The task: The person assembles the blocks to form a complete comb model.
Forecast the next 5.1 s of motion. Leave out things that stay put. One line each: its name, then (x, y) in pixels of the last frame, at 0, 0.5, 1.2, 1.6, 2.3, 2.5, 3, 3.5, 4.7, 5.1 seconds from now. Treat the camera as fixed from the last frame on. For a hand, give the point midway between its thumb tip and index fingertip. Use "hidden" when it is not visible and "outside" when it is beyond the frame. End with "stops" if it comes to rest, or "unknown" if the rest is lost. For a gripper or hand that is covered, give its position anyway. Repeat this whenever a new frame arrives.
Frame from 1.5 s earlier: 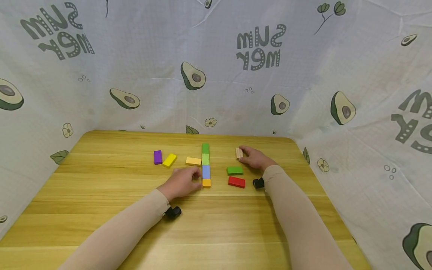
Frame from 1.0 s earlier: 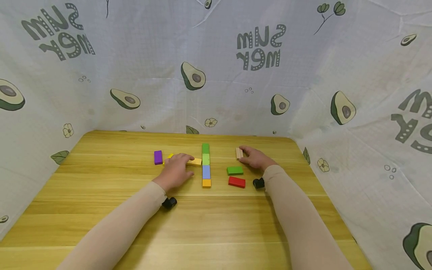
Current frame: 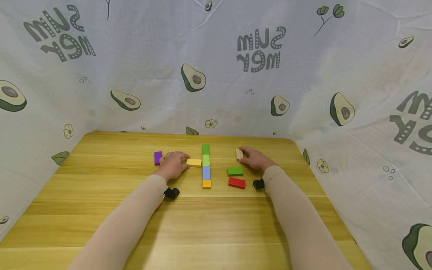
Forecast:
pale orange block: (194, 162) (192, 162) (192, 163) (191, 163) (184, 172) (184, 180) (188, 197) (191, 203) (202, 205) (204, 205)
left hand: (197, 162) (195, 163) (195, 164) (194, 163) (186, 173) (187, 180) (190, 199) (193, 205) (209, 207) (211, 206)

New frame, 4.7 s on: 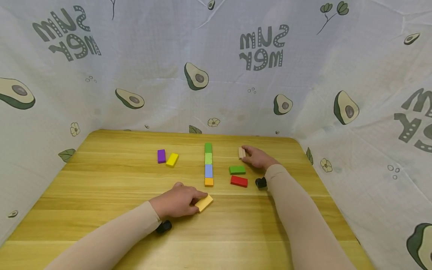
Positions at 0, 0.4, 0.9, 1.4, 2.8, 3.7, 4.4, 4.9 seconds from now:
pale orange block: (204, 202) (207, 203) (207, 199) (208, 197) stops
left hand: (211, 205) (213, 204) (214, 202) (215, 199) (216, 197) (216, 197) (215, 195) (199, 174)

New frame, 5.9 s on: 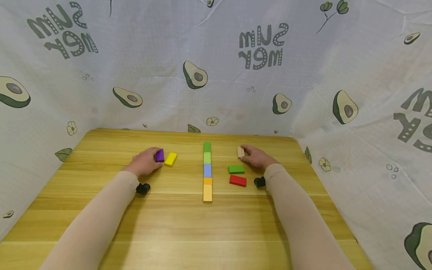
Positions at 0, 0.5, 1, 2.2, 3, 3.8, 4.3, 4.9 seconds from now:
purple block: (160, 155) (160, 155) (157, 155) (203, 214) (207, 214) stops
left hand: (168, 156) (166, 155) (163, 156) (210, 216) (215, 218) (217, 214) (215, 210) (215, 200)

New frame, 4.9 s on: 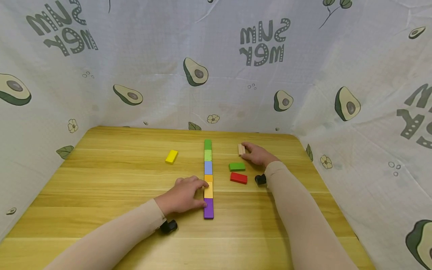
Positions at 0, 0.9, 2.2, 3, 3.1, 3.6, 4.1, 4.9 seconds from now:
natural wood block: (241, 149) (241, 149) (239, 148) (232, 143) (231, 142) (224, 140) (220, 142) (219, 143)
left hand: (215, 197) (218, 183) stops
right hand: (250, 149) (250, 149) (249, 151) (242, 145) (241, 144) (236, 141) (231, 143) (231, 143)

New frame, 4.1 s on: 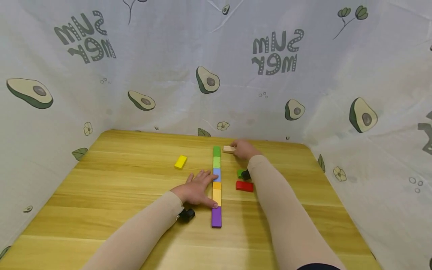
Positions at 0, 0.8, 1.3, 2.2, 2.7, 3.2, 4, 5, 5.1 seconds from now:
right hand: (240, 150) (240, 151) (239, 151) (240, 151) (252, 158) (259, 170) (259, 176) stops

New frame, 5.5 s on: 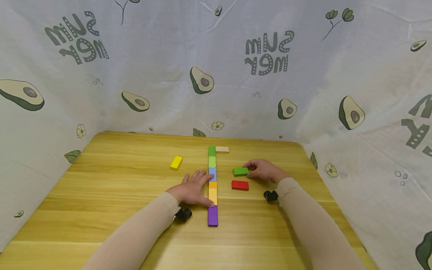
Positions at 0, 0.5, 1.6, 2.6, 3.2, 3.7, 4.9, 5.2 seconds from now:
dark green block: (240, 172) (238, 166) (229, 154) (223, 157) stops
right hand: (253, 173) (250, 167) (241, 156) (236, 159) (235, 159) (235, 160) (247, 172) (248, 179)

